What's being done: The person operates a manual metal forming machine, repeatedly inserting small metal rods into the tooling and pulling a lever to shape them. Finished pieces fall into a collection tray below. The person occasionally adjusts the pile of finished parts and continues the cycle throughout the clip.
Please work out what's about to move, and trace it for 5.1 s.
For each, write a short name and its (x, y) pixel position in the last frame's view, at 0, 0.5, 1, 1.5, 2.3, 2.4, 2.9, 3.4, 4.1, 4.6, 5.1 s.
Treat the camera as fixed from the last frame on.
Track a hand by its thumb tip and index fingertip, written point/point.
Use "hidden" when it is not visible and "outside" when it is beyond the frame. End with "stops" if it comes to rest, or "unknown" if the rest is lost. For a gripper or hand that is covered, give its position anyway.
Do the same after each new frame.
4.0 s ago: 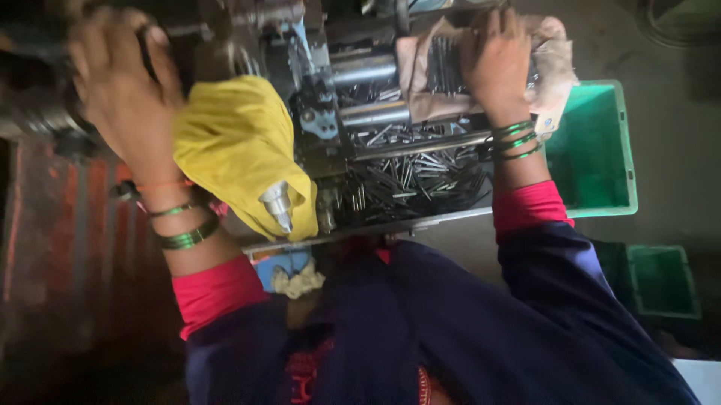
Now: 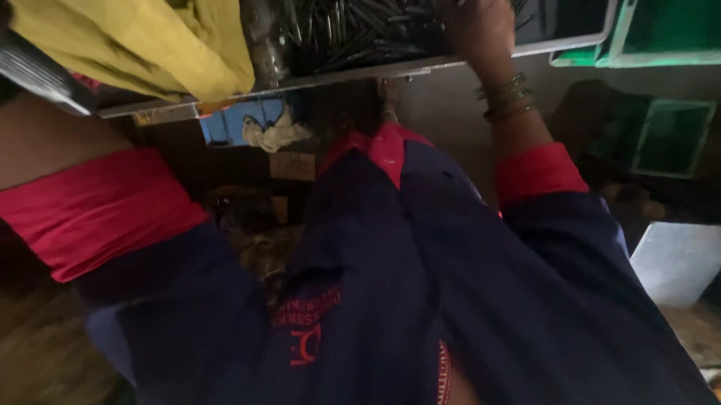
small steel rod: hidden hidden hidden hidden hidden (409, 30) outside outside outside outside outside

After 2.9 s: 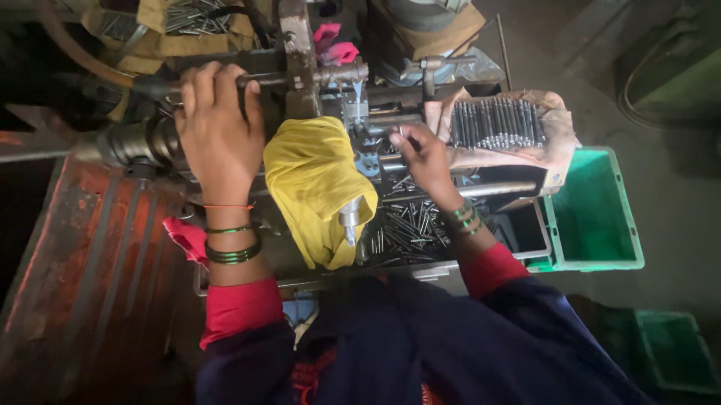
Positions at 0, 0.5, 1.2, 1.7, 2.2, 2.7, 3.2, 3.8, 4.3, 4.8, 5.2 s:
small steel rod: (400, 132) (385, 122) (373, 123) (339, 131) (332, 125) (330, 138) (334, 141) (366, 140) (328, 142) (315, 140) (312, 140)
left hand: (254, 82)/(237, 68) (255, 86)/(238, 71) (237, 93)/(220, 78) (226, 97)/(210, 85) (222, 94)/(203, 78) (219, 103)/(203, 88) (224, 107)/(208, 92) (214, 107)/(198, 94) (181, 111)/(167, 98) stops
right hand: (385, 128)/(386, 122) (370, 116)/(370, 123) (355, 117)/(352, 118) (332, 123)/(344, 131) (318, 120)/(333, 128) (315, 137)/(318, 142) (322, 141)/(320, 139) (374, 122)/(373, 126) (347, 121)/(335, 121) (337, 124)/(327, 123) (333, 128)/(312, 118)

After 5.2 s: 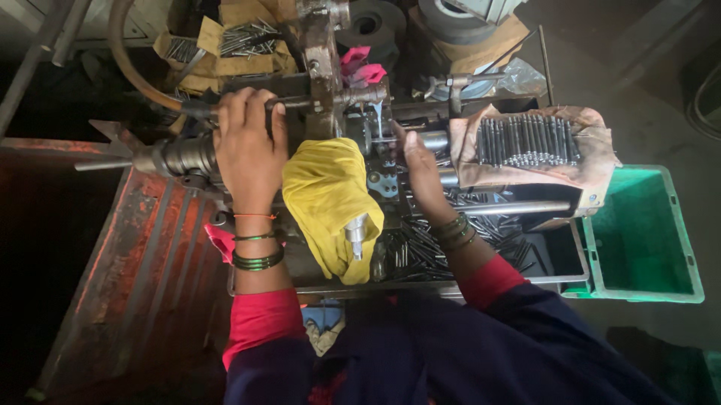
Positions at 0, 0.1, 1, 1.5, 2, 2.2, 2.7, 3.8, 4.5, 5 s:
small steel rod: hidden hidden hidden hidden hidden hidden hidden hidden (593, 134) (569, 136)
left hand: (280, 109)/(268, 97) (283, 107)/(272, 96) (294, 99)/(284, 91) (295, 100)/(283, 92) (298, 100)/(287, 90) (297, 100)/(284, 90) (266, 111)/(260, 101) (253, 122)/(246, 113) (232, 124)/(226, 114) (232, 129)/(224, 120)
right hand: (407, 129)/(384, 120) (404, 130)/(381, 118) (416, 157)/(397, 127) (420, 155)/(398, 129) (421, 155)/(400, 128) (420, 158)/(399, 128) (416, 170)/(417, 138) (556, 129)/(569, 126) (578, 126)/(590, 129) (556, 130)/(566, 134)

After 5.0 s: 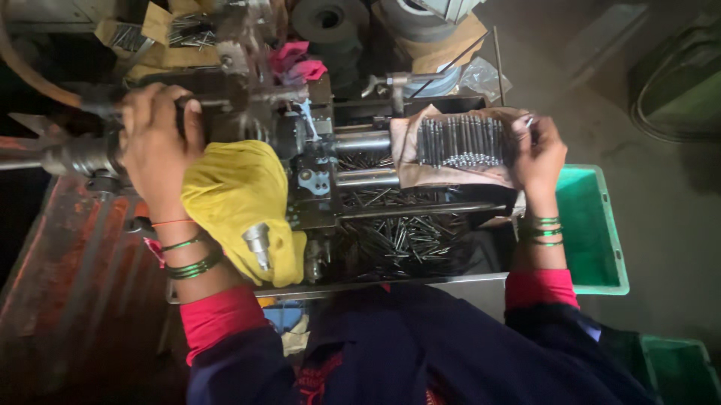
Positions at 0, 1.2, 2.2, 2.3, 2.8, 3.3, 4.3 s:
small steel rod: (527, 121) (524, 132) (521, 125) (520, 122) (482, 122) (379, 158) (380, 163)
left hand: (193, 111)/(184, 100) (206, 111)/(188, 97) (217, 110)/(199, 94) (218, 108)/(198, 94) (222, 109)/(202, 94) (224, 111)/(204, 95) (225, 121)/(204, 107)
right hand: (516, 117)/(525, 121) (504, 112)/(521, 122) (514, 111)/(518, 107) (516, 111)/(517, 105) (479, 121)/(484, 104) (357, 154)/(355, 146) (366, 166)/(363, 156)

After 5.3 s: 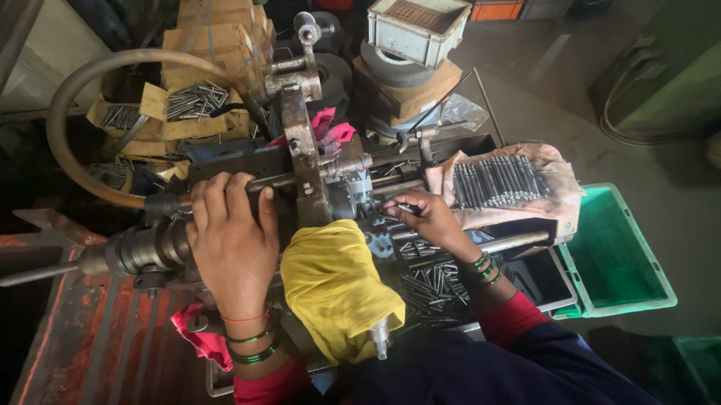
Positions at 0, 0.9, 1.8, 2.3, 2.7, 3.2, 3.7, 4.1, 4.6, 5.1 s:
small steel rod: (404, 207) (407, 206) (350, 198) (334, 214) (327, 220) (342, 219) (344, 221) (331, 231) (330, 227) hidden
left hand: (267, 190)/(245, 179) (274, 188)/(250, 176) (233, 204)/(207, 192) (225, 213)/(200, 199) (216, 219)/(190, 207) (209, 221)/(183, 207) (204, 231)/(178, 215) (202, 235)/(177, 220) (145, 260)/(162, 211) outside/(105, 205)
right hand: (391, 214)/(386, 205) (394, 213)/(390, 203) (350, 203)/(352, 206) (336, 218)/(344, 216) (329, 224)/(336, 221) (358, 218)/(356, 217) (369, 209)/(358, 209) (349, 229)/(336, 217) (364, 228)/(337, 217) (363, 226)/(334, 217)

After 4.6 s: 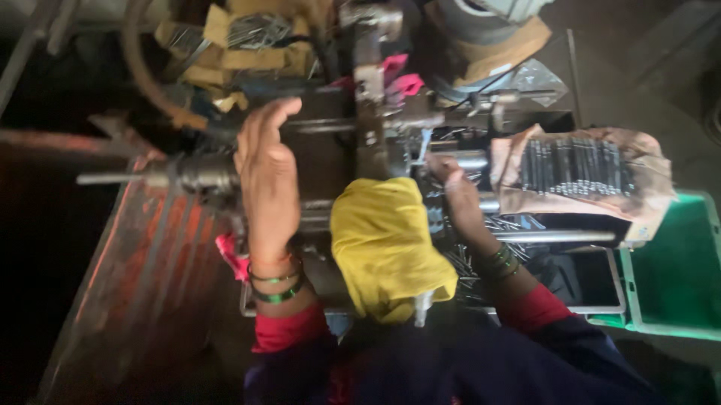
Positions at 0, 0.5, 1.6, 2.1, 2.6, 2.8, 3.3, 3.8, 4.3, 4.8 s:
small steel rod: (418, 163) hidden hidden (430, 154) hidden hidden hidden hidden hidden hidden
small steel rod: hidden hidden hidden hidden hidden hidden hidden (621, 153) (489, 140) (483, 143)
left hand: (287, 143)/(293, 106) (153, 157)/(244, 90) (250, 100)/(267, 87) (313, 104)/(300, 114) (312, 109)/(297, 121) (316, 104)/(302, 122) (324, 100)/(311, 111) (335, 94)/(317, 108) (352, 79)/(329, 82) (350, 75)/(328, 80)
right hand: (455, 170)/(425, 155) (461, 166)/(426, 153) (463, 152)/(431, 146) (468, 166)/(436, 150) (627, 134)/(629, 124) (627, 134)/(635, 129) (632, 135)/(649, 134) (608, 155)/(609, 152) (482, 141)/(473, 140) (466, 146)/(466, 147)

